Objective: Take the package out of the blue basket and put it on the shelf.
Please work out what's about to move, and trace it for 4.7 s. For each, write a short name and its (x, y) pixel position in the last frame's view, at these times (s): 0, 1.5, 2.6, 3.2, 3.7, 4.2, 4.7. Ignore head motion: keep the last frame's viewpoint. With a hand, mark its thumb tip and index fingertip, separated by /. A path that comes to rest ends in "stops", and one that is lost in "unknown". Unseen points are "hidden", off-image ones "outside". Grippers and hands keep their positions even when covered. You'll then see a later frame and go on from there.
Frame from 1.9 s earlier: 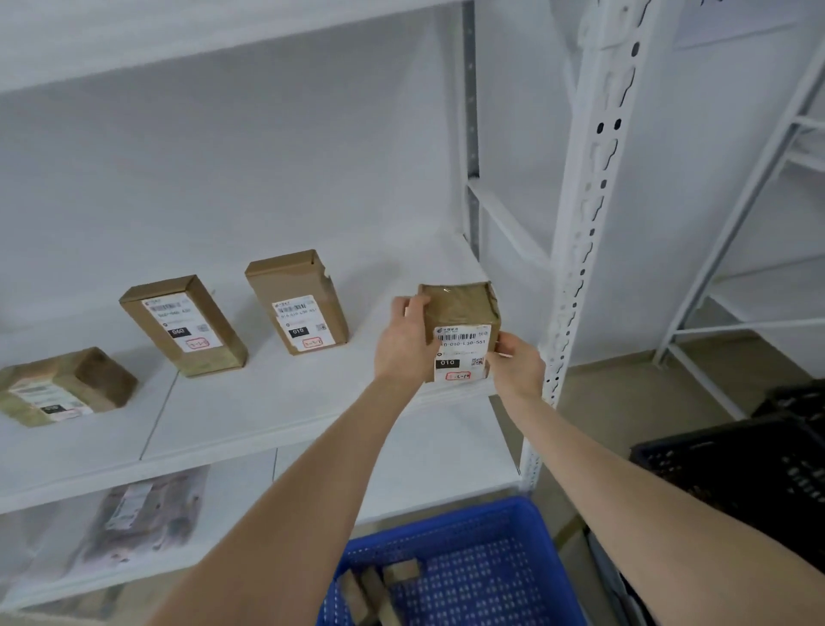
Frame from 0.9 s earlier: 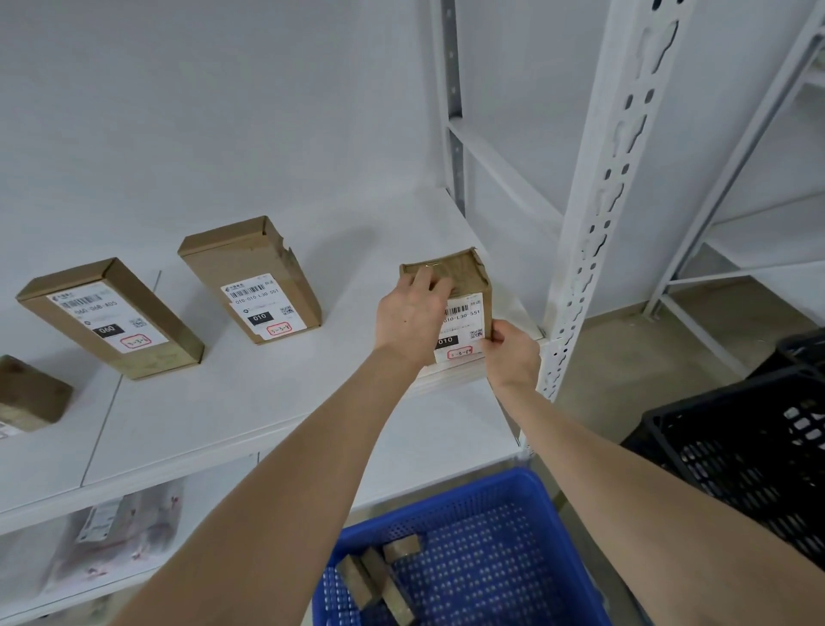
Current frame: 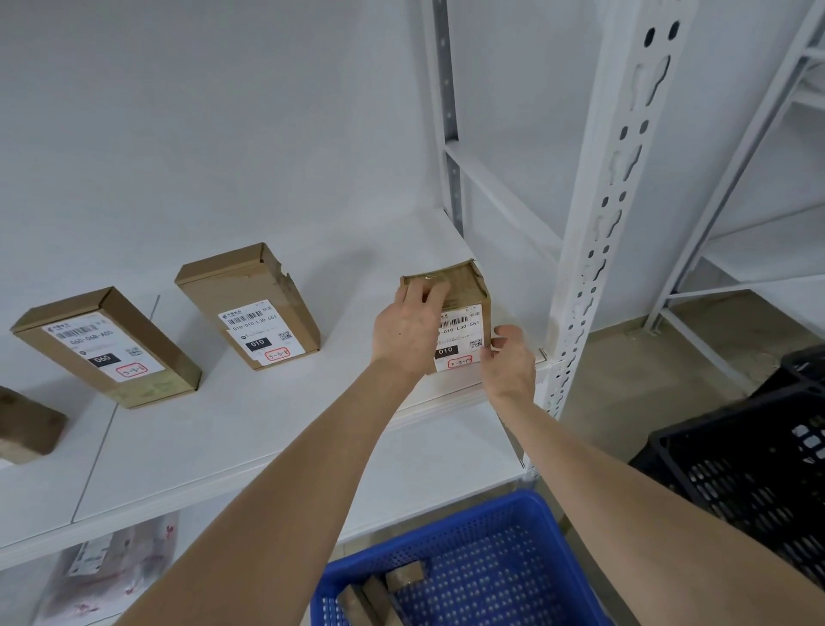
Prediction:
small worn brown box with 010 label: (450, 318) (440, 279) (438, 274) (442, 261) stops
left hand: (426, 336)/(440, 288) (417, 264)/(428, 246) (417, 287)/(427, 247) (398, 444)/(407, 404) outside/(390, 610) outside outside
right hand: (489, 349)/(493, 333) (465, 313)/(457, 297) (461, 331)/(473, 289) (450, 455)/(437, 405) (454, 617)/(441, 564) outside/(428, 619) outside/(414, 614)

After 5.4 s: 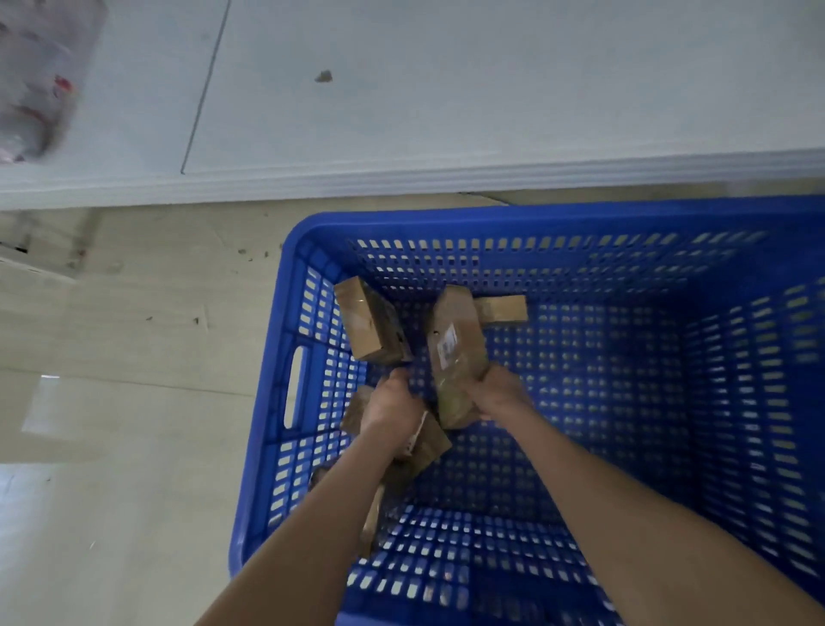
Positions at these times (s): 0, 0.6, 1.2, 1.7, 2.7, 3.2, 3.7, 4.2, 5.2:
tall flat brown box with 010 label: (455, 355) (485, 153) hidden hidden hidden hidden hidden hidden hidden

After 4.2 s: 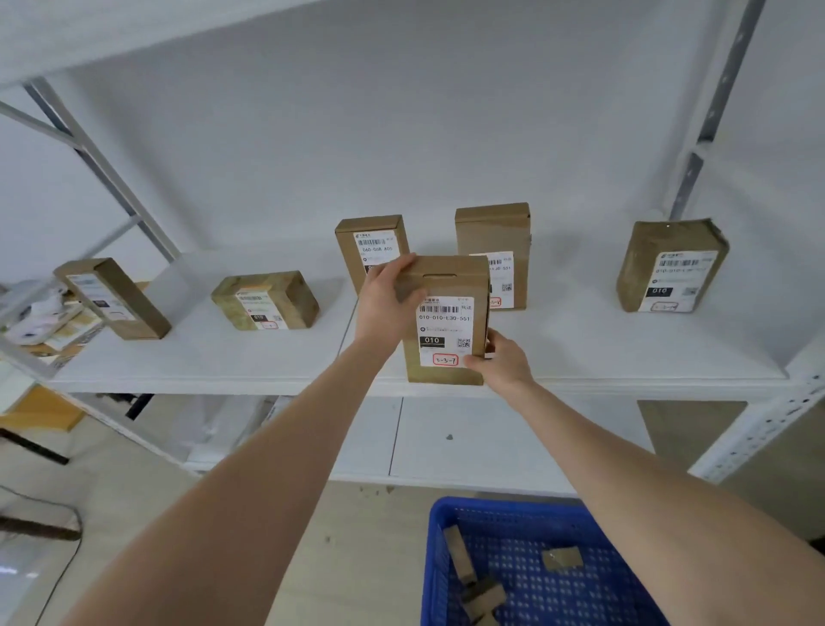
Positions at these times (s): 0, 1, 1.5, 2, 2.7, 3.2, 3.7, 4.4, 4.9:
tall flat brown box with 010 label: (446, 319) (458, 323) (453, 297) (455, 289) (451, 287) (442, 279) (421, 287) stops
left hand: (421, 291)/(411, 252) (388, 332)/(416, 280) (390, 280)/(416, 239) (383, 292)/(412, 254) (401, 269)/(419, 233) (407, 293)/(424, 262) (476, 410)/(497, 386) (522, 560)/(520, 538) (490, 574)/(459, 547)
right hand: (464, 359)/(471, 336) (450, 354)/(469, 341) (460, 332)/(464, 323) (462, 324)/(464, 319) (452, 329)/(466, 314) (467, 345)/(484, 322) (536, 433)/(547, 411) (563, 561)/(580, 547) (502, 595)/(513, 575)

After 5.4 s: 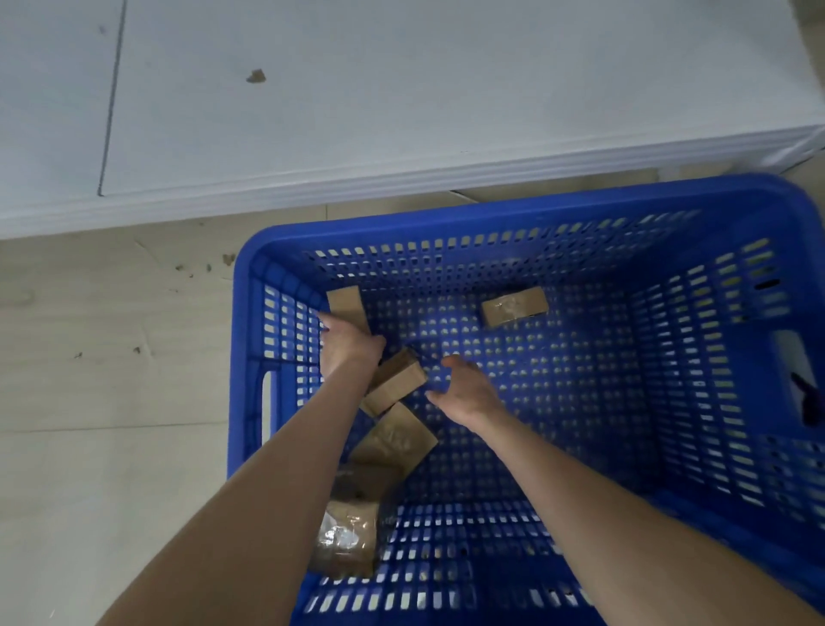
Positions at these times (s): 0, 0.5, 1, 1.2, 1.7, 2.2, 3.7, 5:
wide flat brown box with 060 label: (348, 316) (444, 295) hidden hidden hidden hidden hidden hidden
left hand: (379, 337)/(324, 318) (340, 305)/(344, 270) unknown
right hand: (428, 387)/(444, 354) (500, 332)/(575, 338) unknown

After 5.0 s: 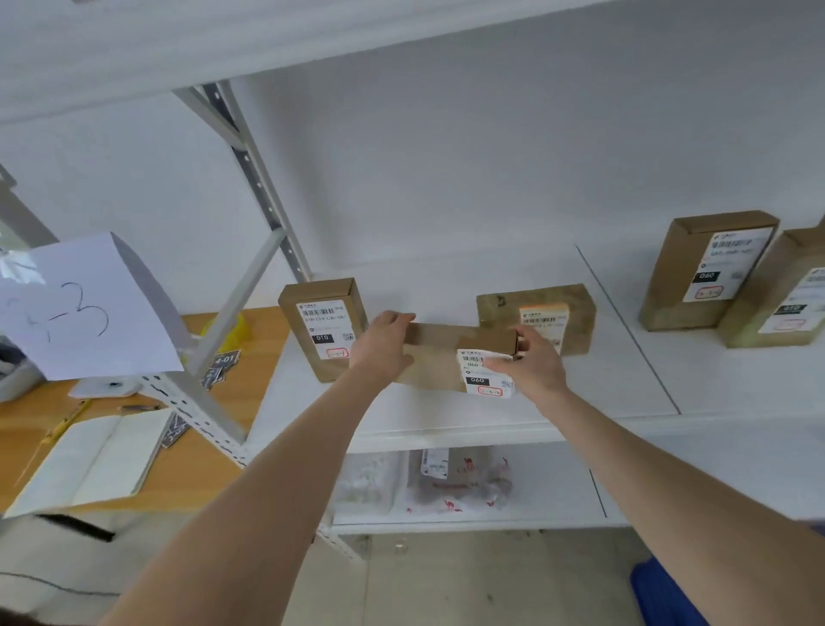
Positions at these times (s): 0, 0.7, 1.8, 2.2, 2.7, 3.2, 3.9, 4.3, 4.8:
wide flat brown box with 060 label: (454, 358) (429, 383) (422, 379) (420, 380) (421, 381) (422, 374) (423, 356) (420, 349) (417, 342)
left hand: (405, 356)/(411, 312) (402, 372)/(420, 344) (385, 405)/(402, 377) (378, 399)/(400, 375) (380, 400)/(401, 375) (383, 395)/(406, 371) (384, 389)/(406, 360) (383, 385)/(405, 353) (379, 381)/(402, 347)
right hand: (484, 364)/(499, 334) (478, 378)/(470, 350) (479, 401)/(485, 395) (485, 397)/(491, 399) (493, 404)/(489, 402) (473, 425)/(491, 389) (468, 408)/(488, 372) (463, 401)/(483, 366) (458, 393)/(478, 359)

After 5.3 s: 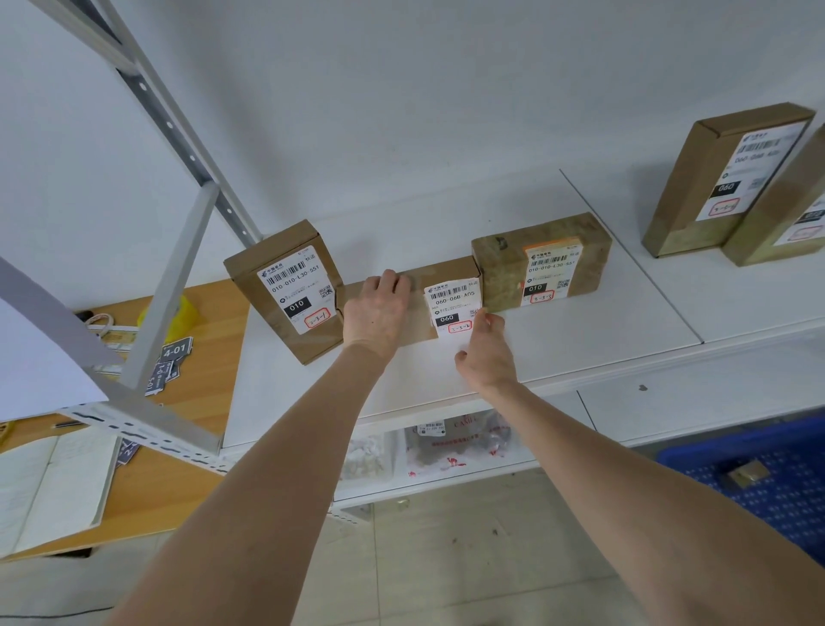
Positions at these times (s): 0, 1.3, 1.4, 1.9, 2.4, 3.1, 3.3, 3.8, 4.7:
wide flat brown box with 060 label: (412, 301) (393, 307) stops
small brown box with red-edged label: hidden hidden hidden (733, 536) (733, 536) (725, 534) (724, 538) (812, 473) outside
left hand: (380, 313)/(395, 279) (651, 397)/(654, 352) (749, 430)/(752, 383) outside outside (720, 521)/(681, 509) (723, 512)/(695, 521) (818, 485)/(811, 461) outside
right hand: (464, 351)/(485, 308) (731, 413)/(740, 352) outside outside outside (762, 529)/(760, 520) (737, 518)/(731, 528) outside outside

